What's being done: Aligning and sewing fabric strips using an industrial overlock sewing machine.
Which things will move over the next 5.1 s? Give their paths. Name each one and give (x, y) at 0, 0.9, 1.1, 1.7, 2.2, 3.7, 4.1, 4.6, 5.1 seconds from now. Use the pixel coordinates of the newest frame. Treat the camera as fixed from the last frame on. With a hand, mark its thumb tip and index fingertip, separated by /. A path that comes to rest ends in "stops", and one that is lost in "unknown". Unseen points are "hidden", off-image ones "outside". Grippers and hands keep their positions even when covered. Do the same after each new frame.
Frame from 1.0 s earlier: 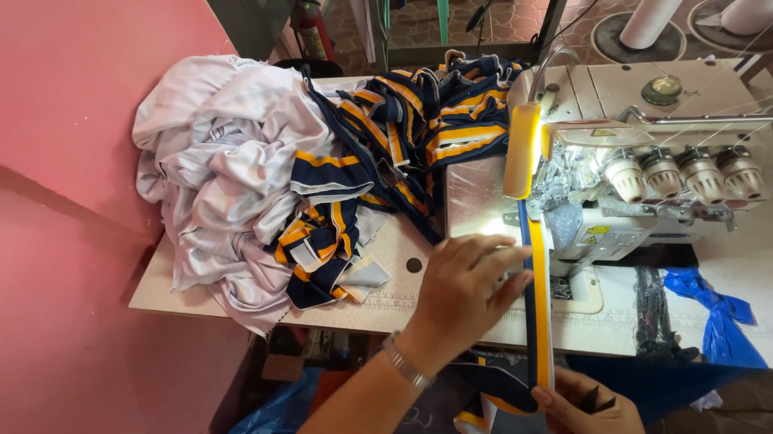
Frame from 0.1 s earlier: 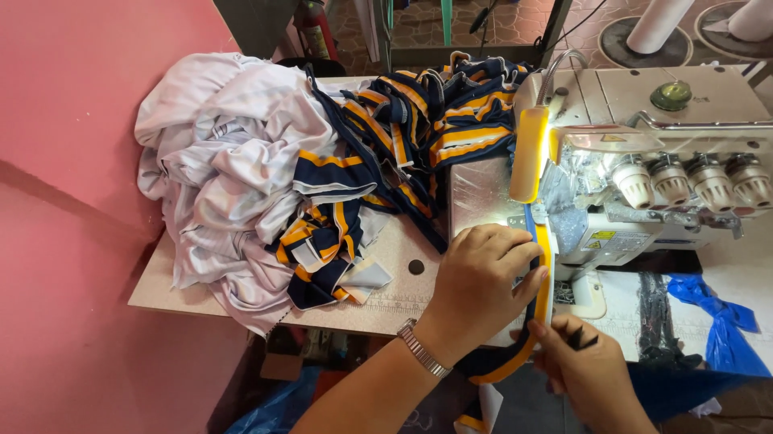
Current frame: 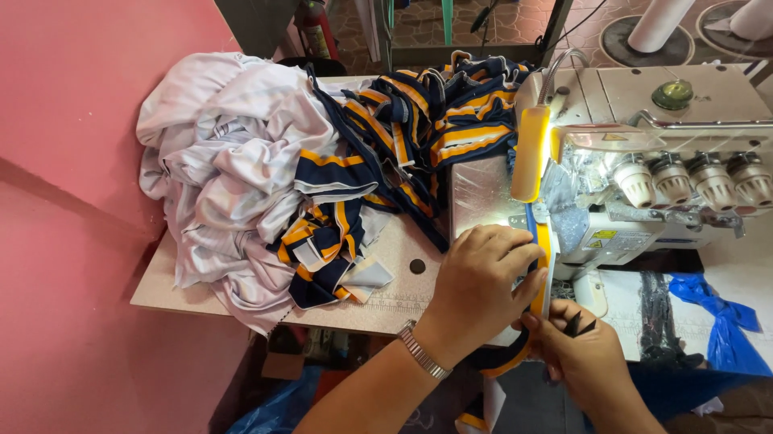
navy, yellow and white striped fabric strip: (541, 287) (544, 318) (541, 316) (546, 281) (544, 317) (545, 312) (543, 309) (544, 252) (542, 298)
black thread snips: (579, 325) (575, 387) (574, 404) (579, 319) (589, 405) (589, 392) (584, 381) (581, 295) (577, 390)
left hand: (542, 268)/(540, 256) (539, 280)/(537, 264) (545, 274)/(541, 263) (542, 281)/(541, 264) (525, 320)/(523, 296) (534, 291)/(533, 271) (546, 267)/(541, 261) (549, 271)/(543, 258) (539, 356)/(526, 308)

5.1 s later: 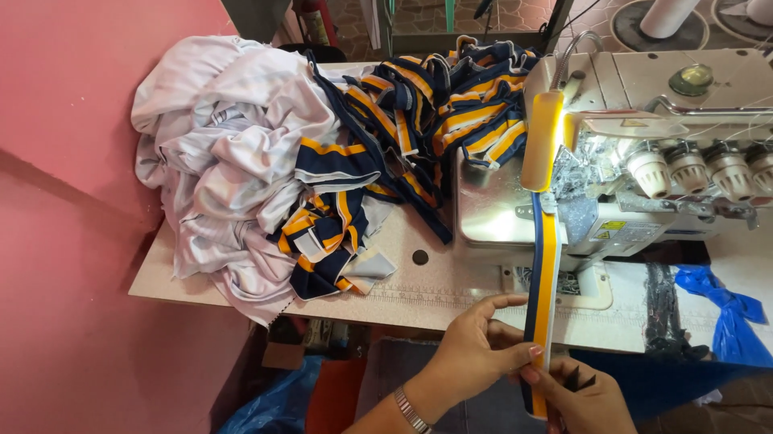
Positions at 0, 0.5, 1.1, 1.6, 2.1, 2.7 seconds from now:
navy, yellow and white striped fabric strip: (543, 289) (550, 304) (551, 247) (554, 241) (550, 232) (542, 205)
black thread snips: (577, 381) (592, 386) (585, 288) (596, 310) (593, 303) (586, 294)
left hand: (541, 347)/(528, 299) (546, 265)/(542, 248) (546, 255)/(540, 247) (548, 256)/(547, 244) (552, 256)/(542, 251) (565, 252)/(536, 239)
right hand: (526, 366)/(525, 378) (537, 367)/(546, 378) (540, 278)/(547, 289) (555, 287)/(537, 307) (553, 279)/(536, 298) (553, 274)/(532, 291)

